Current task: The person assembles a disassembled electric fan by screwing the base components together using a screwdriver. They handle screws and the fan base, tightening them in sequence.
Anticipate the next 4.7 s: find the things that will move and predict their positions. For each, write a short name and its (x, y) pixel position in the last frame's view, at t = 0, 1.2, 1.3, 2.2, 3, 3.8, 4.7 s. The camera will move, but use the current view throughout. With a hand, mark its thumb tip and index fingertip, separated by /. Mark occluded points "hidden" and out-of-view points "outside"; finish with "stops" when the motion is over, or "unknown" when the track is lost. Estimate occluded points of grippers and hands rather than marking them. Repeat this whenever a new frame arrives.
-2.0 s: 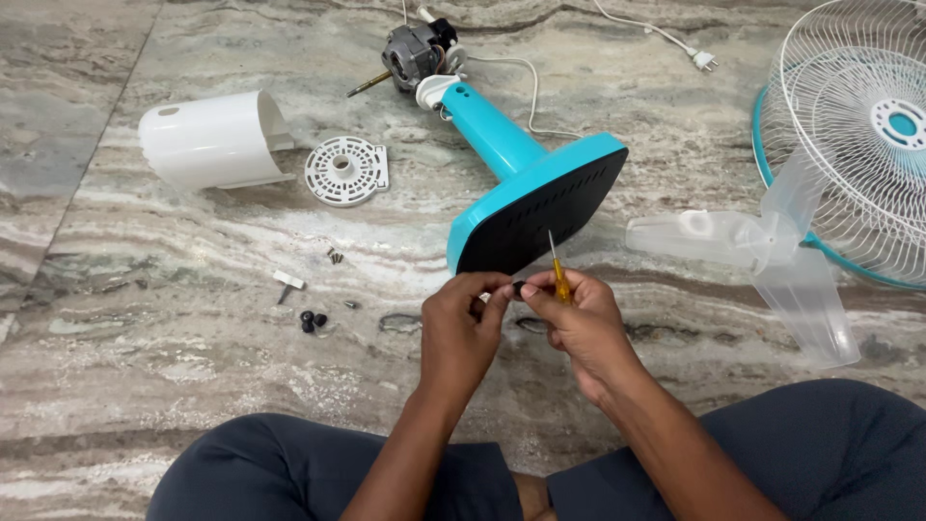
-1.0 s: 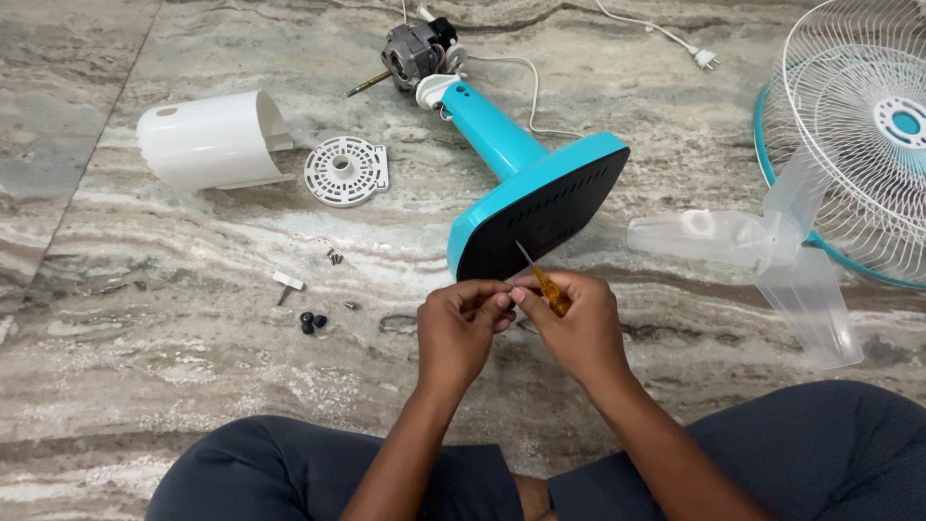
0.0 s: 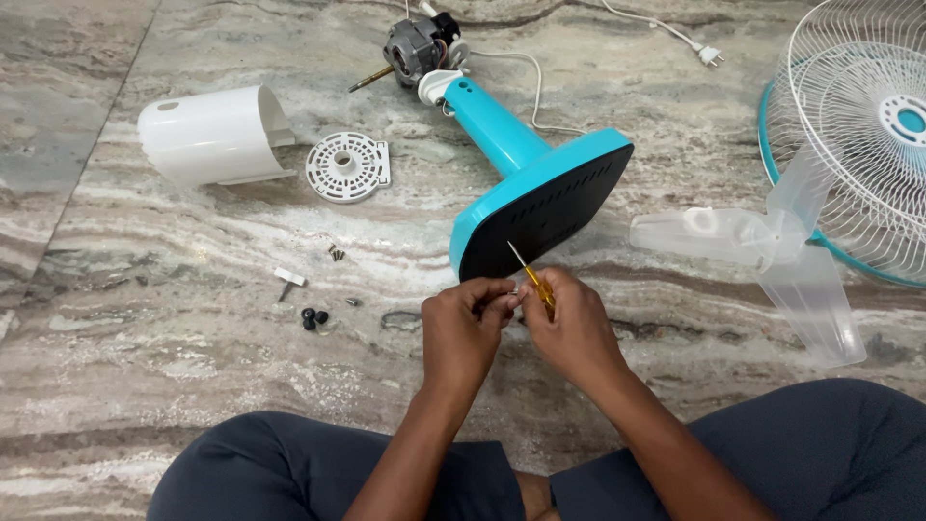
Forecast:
yellow-handled screwdriver: (534, 279) (553, 272) (542, 278) (550, 276) (550, 275) (550, 277) (561, 269)
left hand: (511, 293)/(511, 282) (506, 284)/(506, 280) (507, 285)/(507, 279) (507, 284)/(505, 282) (509, 287)/(508, 284) (494, 282)/(499, 287) (513, 296)/(511, 291)
right hand: (524, 289)/(528, 295) (524, 285)/(526, 270) (515, 296)/(516, 273) (522, 292)/(519, 286) (518, 299)/(520, 293) (517, 293)/(520, 292) (526, 292)/(532, 289)

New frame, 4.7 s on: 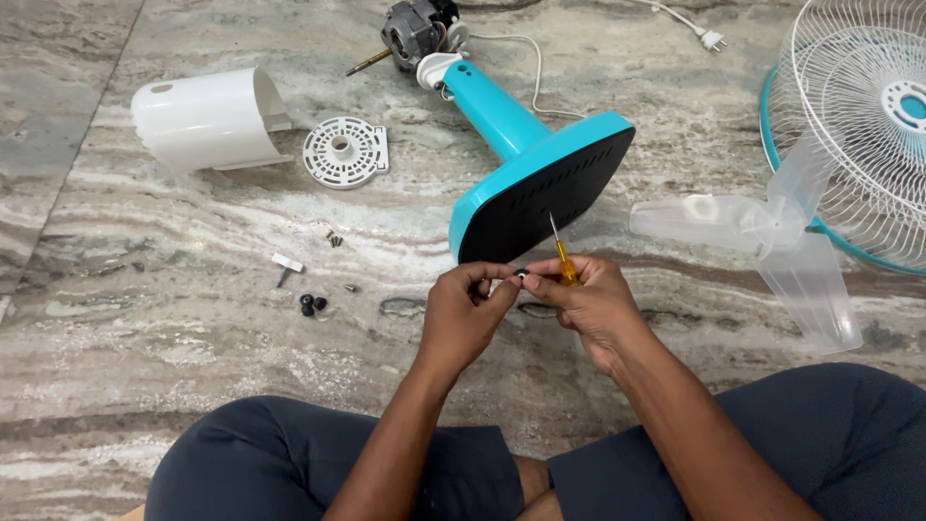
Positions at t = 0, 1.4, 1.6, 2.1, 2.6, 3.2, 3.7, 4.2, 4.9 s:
yellow-handled screwdriver: (563, 256) (559, 256) (545, 251) (556, 280) (551, 279) (545, 281) (537, 283) (537, 286) (544, 259)
small black rubber foot with screw: (521, 274) (511, 275) (499, 269) (498, 269) (499, 270) (497, 270) (495, 272) (494, 272) (516, 281)
left hand: (514, 283)/(512, 278) (511, 280)/(507, 276) (501, 269)/(503, 276) (500, 275)/(500, 275) (501, 275)/(502, 273) (501, 275)/(500, 274) (497, 279)/(496, 279) (496, 277)/(494, 276) (506, 275)/(510, 289)
right hand: (527, 280)/(533, 277) (530, 275)/(533, 259) (540, 273)/(538, 248) (552, 293)/(540, 271) (550, 294)/(538, 270) (544, 294)/(534, 271) (542, 295)/(525, 275) (540, 299)/(526, 280) (524, 277)/(529, 264)

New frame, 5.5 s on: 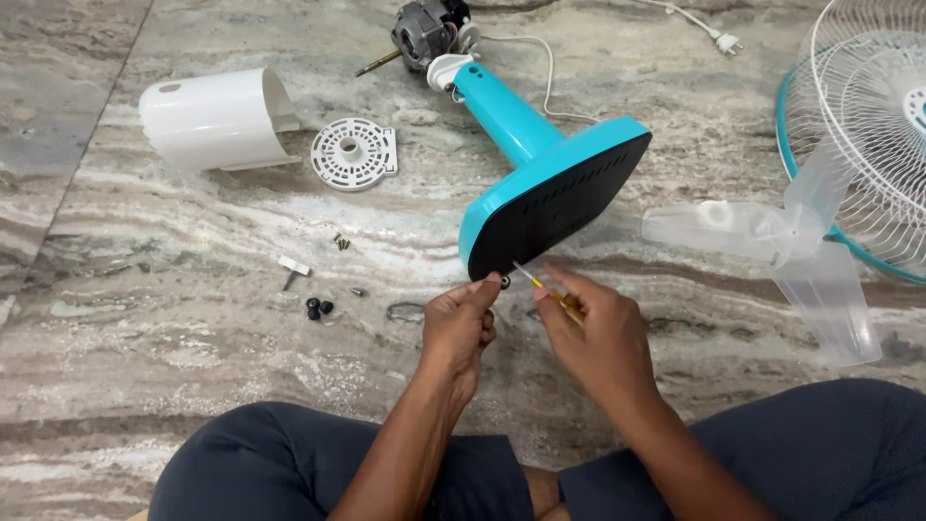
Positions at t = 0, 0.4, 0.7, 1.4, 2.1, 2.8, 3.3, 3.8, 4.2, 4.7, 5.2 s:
yellow-handled screwdriver: (550, 294) (536, 307) (536, 306) (535, 303) (534, 306) (542, 307) (539, 309) (541, 311) (539, 314) (559, 295) (559, 279)
small black rubber foot with screw: (503, 281) (500, 282) (500, 282) (503, 282) (502, 283) (502, 286) (509, 287) (507, 289) (505, 293) (505, 290) (533, 294)
left hand: (496, 275)/(503, 288) (493, 276)/(501, 286) (493, 275)/(501, 286) (498, 279)/(504, 288) (496, 277)/(502, 287) (496, 283)/(501, 290) (505, 284)/(511, 291) (503, 289)/(508, 293) (501, 291)/(505, 293) (500, 284)/(502, 291) (521, 281)/(528, 312)
right hand: (538, 292)/(549, 266) (534, 316)/(526, 293) (532, 314)/(528, 294) (534, 314)/(530, 299) (531, 315)/(528, 299) (538, 314)/(534, 296) (539, 316)/(534, 311) (545, 323)/(534, 309) (548, 324)/(535, 312) (558, 302)/(553, 286) (537, 307)/(544, 268)

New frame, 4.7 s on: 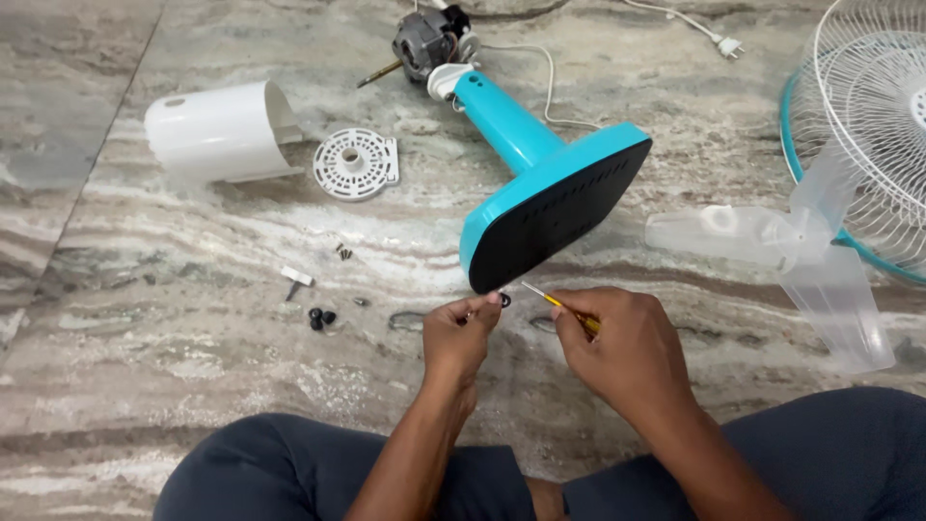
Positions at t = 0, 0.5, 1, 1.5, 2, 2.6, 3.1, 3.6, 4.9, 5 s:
yellow-handled screwdriver: (558, 304) (559, 288) (550, 292) (548, 316) (539, 315) (537, 320) (577, 288) (548, 289) stops
small black rubber foot with screw: (505, 300) (532, 303) (517, 297) (507, 297) (504, 298) (506, 303) (510, 299) (526, 302) (538, 308) (539, 309)
left hand: (500, 293)/(502, 300) (521, 291)/(528, 321) (505, 282)/(531, 309) (495, 281)/(522, 304) (494, 282)/(518, 307) (498, 288)/(514, 312) (499, 287)/(525, 310) (518, 291)/(529, 323) (526, 307)/(525, 291) (523, 307)/(526, 298)
right hand: (557, 312)/(552, 295) (536, 316)/(544, 277) (534, 304)/(540, 279) (547, 324)/(541, 307) (541, 326)/(534, 312) (537, 326)/(530, 315) (561, 294)/(572, 274) (530, 304)/(525, 296) (546, 307)/(536, 302) (546, 310)/(538, 304)

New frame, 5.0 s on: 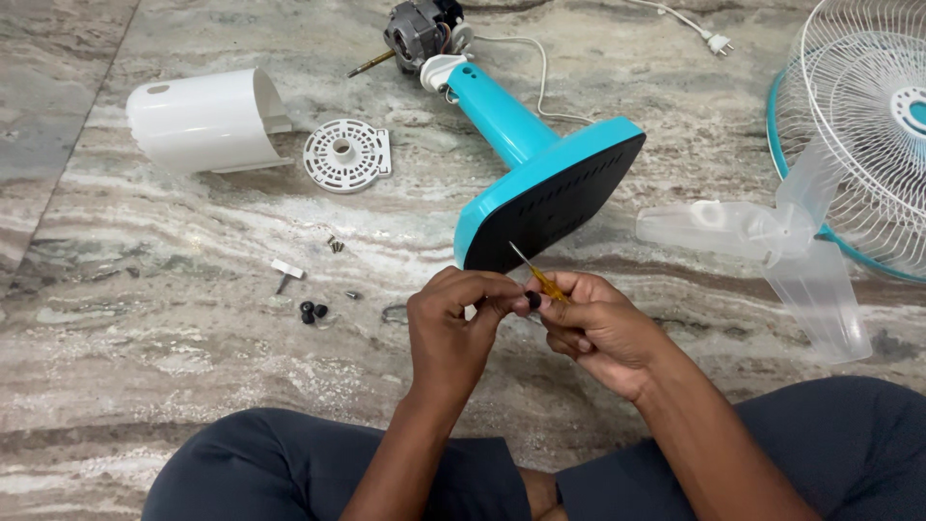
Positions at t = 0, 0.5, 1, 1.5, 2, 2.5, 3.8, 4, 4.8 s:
yellow-handled screwdriver: (541, 276) (544, 276) (549, 266) (541, 272) (541, 271) (564, 261) (545, 259) (548, 259) (539, 273)
small black rubber foot with screw: (532, 300) (534, 298) (523, 284) (519, 286) (516, 277) (533, 270) (522, 243) stops
turquoise fan base with stand and motor: (535, 178) (535, 178) (535, 178) (535, 178) (535, 178) (535, 178) (552, 179) stops
left hand: (517, 298)/(520, 288) (526, 308)/(528, 297) (517, 288)/(513, 274) (521, 294)/(503, 263) (516, 284)/(501, 266) (522, 281)/(497, 280) (485, 259)/(500, 206) (487, 258)/(502, 207) (507, 255)/(499, 207)
right hand: (538, 301)/(531, 295) (540, 300)/(535, 294) (537, 283)/(530, 283) (530, 284)/(519, 280) (520, 281)/(518, 282) (540, 279)/(540, 270) (516, 253)/(526, 248) (517, 250)/(523, 252) (513, 258)/(510, 257)

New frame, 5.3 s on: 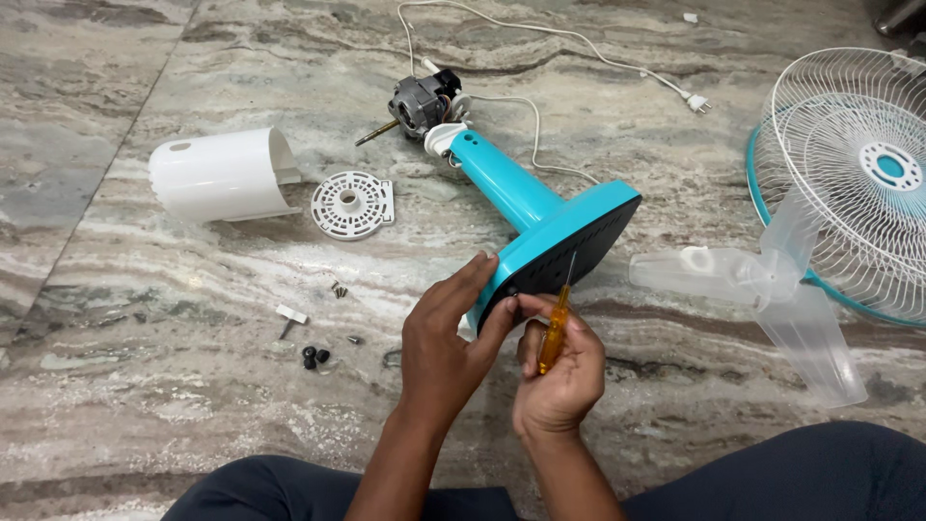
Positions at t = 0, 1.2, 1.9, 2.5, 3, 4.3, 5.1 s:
yellow-handled screwdriver: (558, 313) (550, 338) (547, 338) (554, 344) (548, 340) (542, 345) (541, 344)
right hand: (581, 322)/(526, 299) (554, 351)/(556, 328) (546, 355)/(553, 327) (546, 352)/(553, 335) (554, 338)/(531, 352) (533, 351)/(541, 342) (520, 353)/(540, 334)

